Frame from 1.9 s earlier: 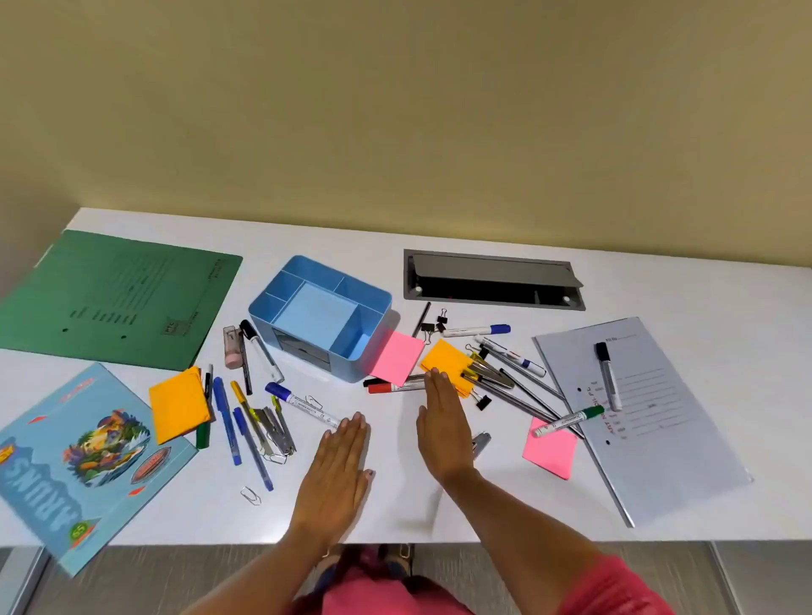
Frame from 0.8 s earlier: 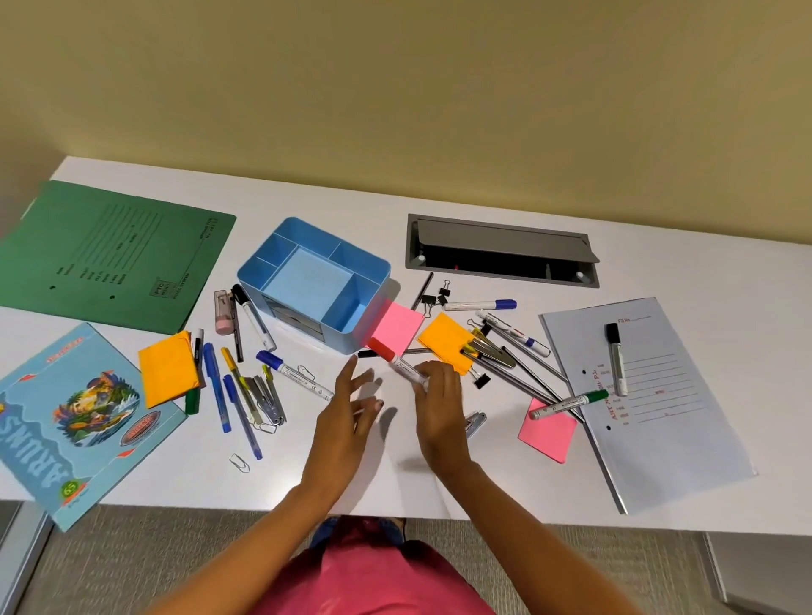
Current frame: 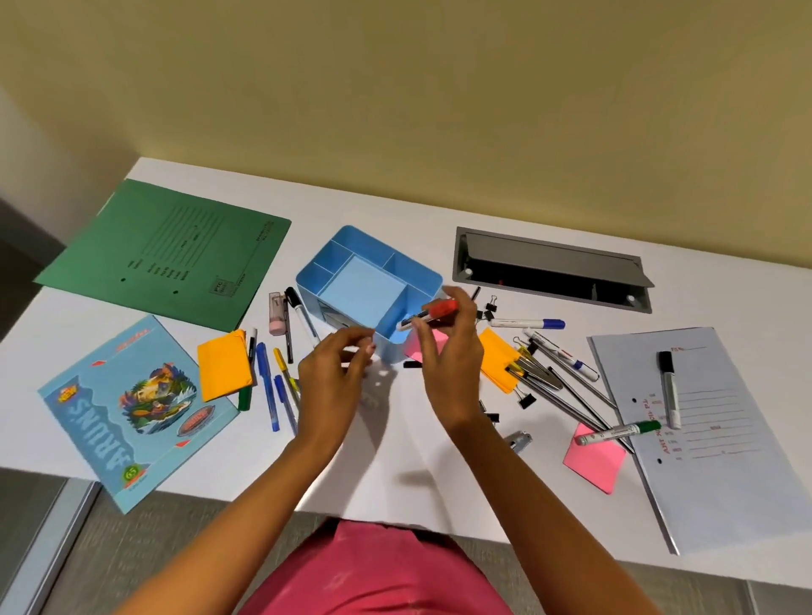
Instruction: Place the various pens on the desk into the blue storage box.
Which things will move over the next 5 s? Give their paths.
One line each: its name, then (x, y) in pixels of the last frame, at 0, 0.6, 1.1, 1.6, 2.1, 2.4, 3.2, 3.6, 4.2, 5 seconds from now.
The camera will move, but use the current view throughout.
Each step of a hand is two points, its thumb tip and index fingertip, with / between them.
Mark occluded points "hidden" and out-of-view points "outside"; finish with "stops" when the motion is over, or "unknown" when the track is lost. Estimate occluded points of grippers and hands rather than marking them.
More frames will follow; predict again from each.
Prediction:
red-capped white marker: (428, 314) (401, 308) (410, 299) (419, 308) stops
blue-capped white marker: (345, 382) (342, 382) (348, 383) (339, 378) (417, 286) (409, 287) stops
black-capped white marker: (302, 313) (302, 313) (302, 313) (302, 313) (302, 313) (302, 313) (303, 315) (299, 321) (376, 323) (407, 316)
left hand: (370, 344)/(372, 329) (308, 369)/(324, 351) (310, 375)/(315, 362) (319, 369)/(325, 352) (335, 356)/(329, 339) (312, 390)/(311, 380) (314, 323)/(304, 336) (308, 339)/(291, 345) (354, 352)/(351, 343) (353, 351)/(361, 353)
right hand: (418, 318)/(438, 287) (406, 298)/(406, 284) (423, 286)/(426, 266) (340, 373)/(343, 343) (408, 274)/(417, 270) (402, 273)/(419, 269) (408, 313)/(417, 295) (397, 352)/(404, 340) (381, 305)/(384, 289) (411, 297)/(418, 275)

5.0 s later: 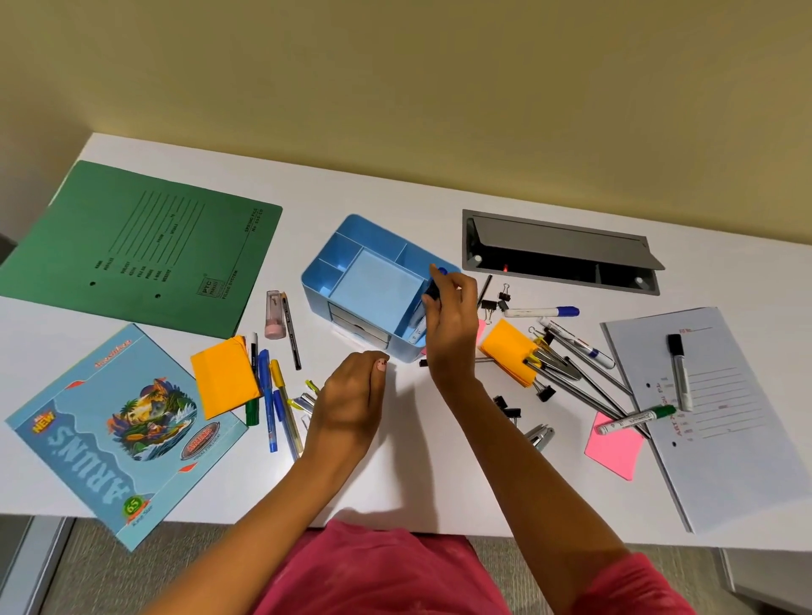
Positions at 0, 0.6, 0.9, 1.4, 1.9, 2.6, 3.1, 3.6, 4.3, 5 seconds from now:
black-capped white marker: (425, 313) (427, 293) stops
green-capped white marker: (636, 420) (636, 420) (648, 415) (654, 396) (484, 355) (427, 281) (424, 291) (428, 296) stops
black-capped white marker: (680, 372) (680, 372) (680, 372) (680, 372) (680, 372) (680, 372) (680, 372) (683, 370) (668, 363) (504, 326)
left hand: (380, 361)/(383, 360) (398, 369)/(400, 370) (437, 371)/(440, 370) (480, 373)/(483, 373) (492, 355)/(497, 336) (428, 282)/(425, 269) (438, 297)/(421, 268) (483, 316)/(471, 292) (503, 329)/(497, 311) (522, 324)/(523, 306)
right hand: (433, 296)/(439, 271) (581, 371)/(598, 361) (635, 406)/(657, 419) (640, 394)/(647, 400) (480, 367)/(481, 350) (516, 387)/(524, 377) (535, 377)/(541, 368) (654, 350)/(675, 331) (673, 384)/(686, 386) (498, 345)/(499, 329)

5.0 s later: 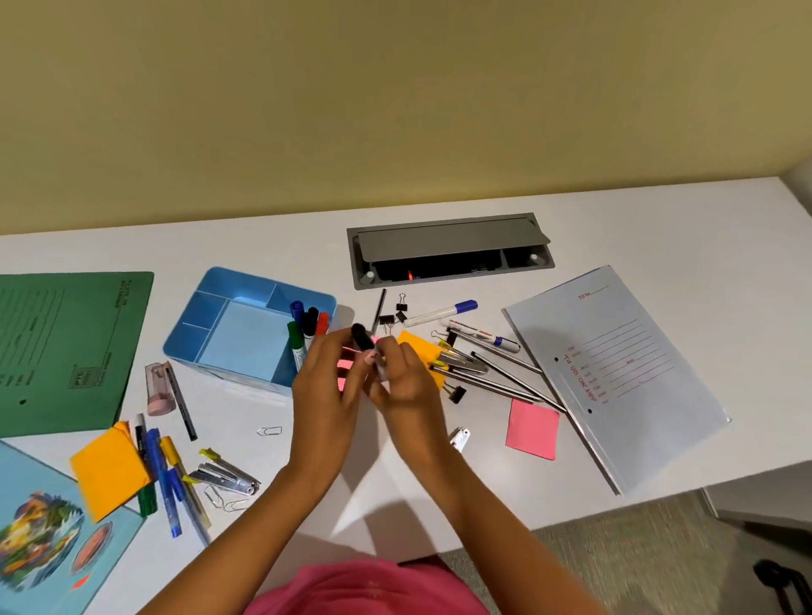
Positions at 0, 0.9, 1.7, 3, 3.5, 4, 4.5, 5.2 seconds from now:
black-capped white marker: (370, 350) (302, 333) hidden (314, 334) stops
white marker with blue band: (486, 336) (486, 336) (474, 325) (299, 338) stops
blue-capped white marker: (441, 313) (441, 313) (441, 313) (441, 313) (430, 308) (445, 292) (306, 331) (293, 347)
left hand: (369, 351)/(365, 332) (305, 352)/(294, 330) (327, 341)/(327, 329) (305, 356)/(294, 343) (300, 350)/(291, 335) (291, 345)/(285, 332) (312, 350)/(299, 329) (296, 363)/(287, 355)
right hand: (370, 370)/(368, 353) (407, 359)/(412, 347) (489, 335)/(495, 322) (391, 325)/(397, 315) (440, 283)/(466, 275) (434, 288)/(457, 275) (302, 338)/(308, 309) (328, 331)/(334, 309)

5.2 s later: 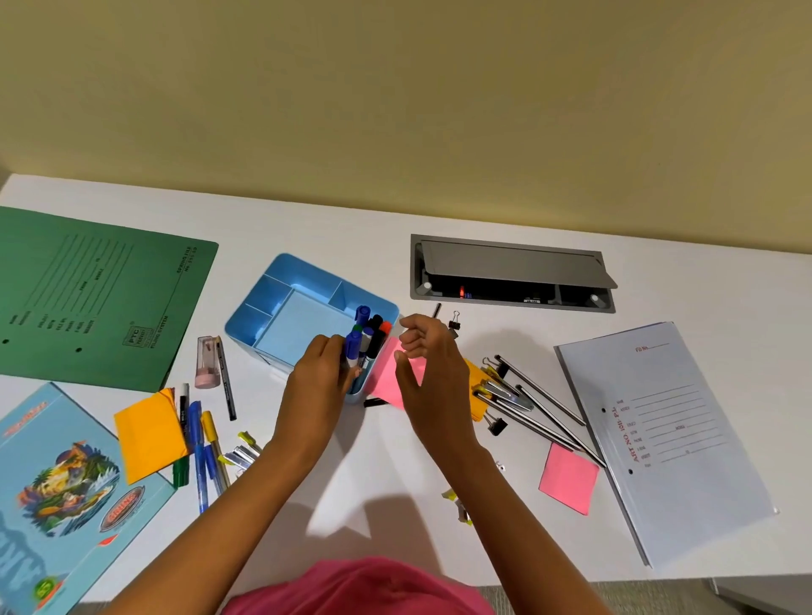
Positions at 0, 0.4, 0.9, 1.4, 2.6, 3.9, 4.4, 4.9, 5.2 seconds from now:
blue-capped white marker: (353, 351) (374, 344) hidden hidden (354, 373) stops
green-capped white marker: (181, 440) (181, 440) (181, 440) (181, 440) (234, 453) (328, 382) (329, 378) (331, 375) (336, 370)
left hand: (352, 368)/(345, 358) (360, 370)/(352, 353) (349, 363)/(341, 337) (291, 372)/(289, 360) (221, 449)/(207, 451) (328, 384)/(331, 359) (319, 386)/(320, 365) (322, 383)/(320, 365) (311, 393)/(314, 379)
right hand: (400, 347)/(411, 326) (370, 336)/(379, 293) (339, 354)/(339, 320) (340, 356)/(339, 326) (242, 463)/(237, 435) (347, 321)/(360, 295) (333, 353)/(336, 348) (325, 364)/(331, 358) (332, 366)/(340, 348)

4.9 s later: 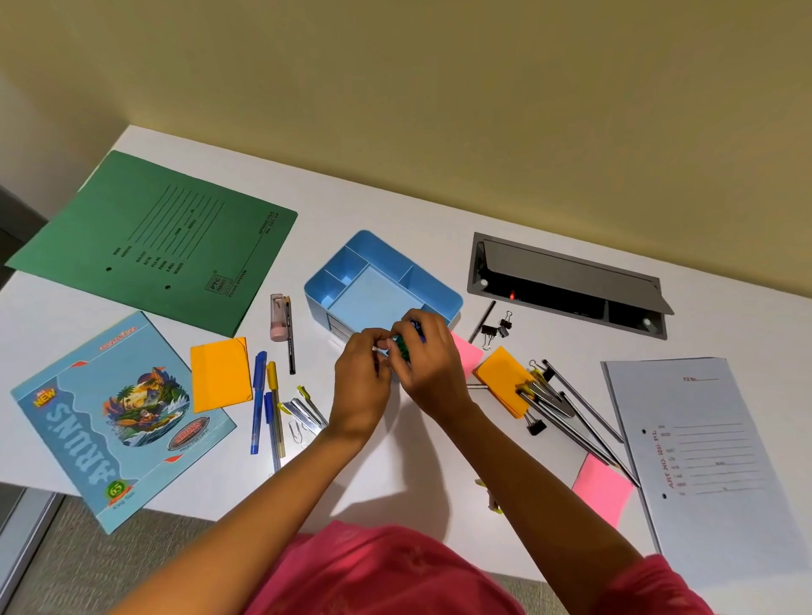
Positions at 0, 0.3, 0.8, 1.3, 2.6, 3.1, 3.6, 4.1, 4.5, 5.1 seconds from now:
yellow-capped pen: (277, 406) (277, 406) (277, 406) (273, 407) (342, 264) (338, 270) (324, 271) stops
solid blue pen: (258, 402) (258, 402) (258, 402) (245, 409) (244, 398) (248, 395) (254, 380) (302, 344) (329, 264) (330, 260)
left hand: (387, 350)/(388, 334) (376, 357)/(381, 346) (286, 403)/(286, 403) (248, 436)/(248, 438) (257, 422)/(248, 418) (254, 429)/(244, 417) (250, 415)/(248, 410) (284, 380)/(286, 366) (262, 405)/(266, 399) (251, 433)/(249, 427)
right hand: (396, 332)/(400, 328) (404, 334)/(412, 320) (377, 403)/(365, 401) (274, 400)/(283, 386) (341, 256)/(349, 267) (330, 266)/(342, 263) (323, 285)/(337, 275) (310, 310)/(316, 315) (333, 242)/(338, 245) (324, 256)/(337, 252)

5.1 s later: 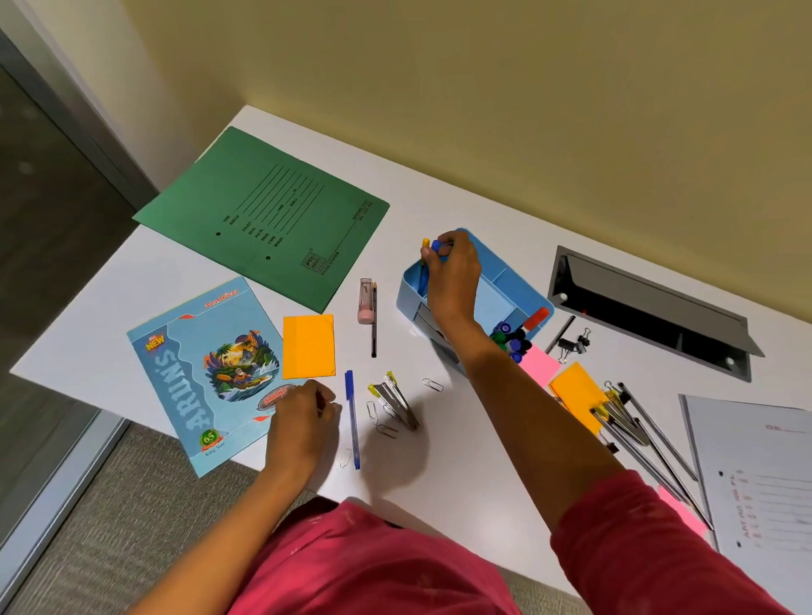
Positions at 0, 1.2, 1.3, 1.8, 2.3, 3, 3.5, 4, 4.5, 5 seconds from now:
clear pen with blue cap: (353, 420) (385, 349) (386, 339) (459, 241) (442, 256) (438, 273) stops
black-capped pen: (533, 395) (533, 395) (533, 395) (533, 395) (533, 395) (533, 395) (533, 395) (533, 395) (532, 395) (508, 400)
pink sticky note pad: (539, 366) (539, 366) (539, 366) (539, 366) (539, 366) (539, 366) (539, 366) (550, 369) (556, 358) (556, 358)
left hand: (333, 406)/(332, 400) (388, 359)/(383, 349) (385, 348)/(383, 336) (366, 403)/(359, 363) (377, 404)/(361, 358) (377, 405)/(361, 360) (383, 390)/(367, 378) (375, 382)/(369, 379) (374, 386)/(368, 365) (386, 374)/(367, 354)
right hand: (428, 247)/(440, 245) (394, 346)/(398, 345) (399, 333)/(402, 335) (477, 240)/(484, 242) (434, 259)/(450, 253) (568, 336)/(569, 324) (517, 428)/(551, 396) (506, 367)/(509, 354) (564, 398)/(559, 379) (524, 419)/(526, 414)

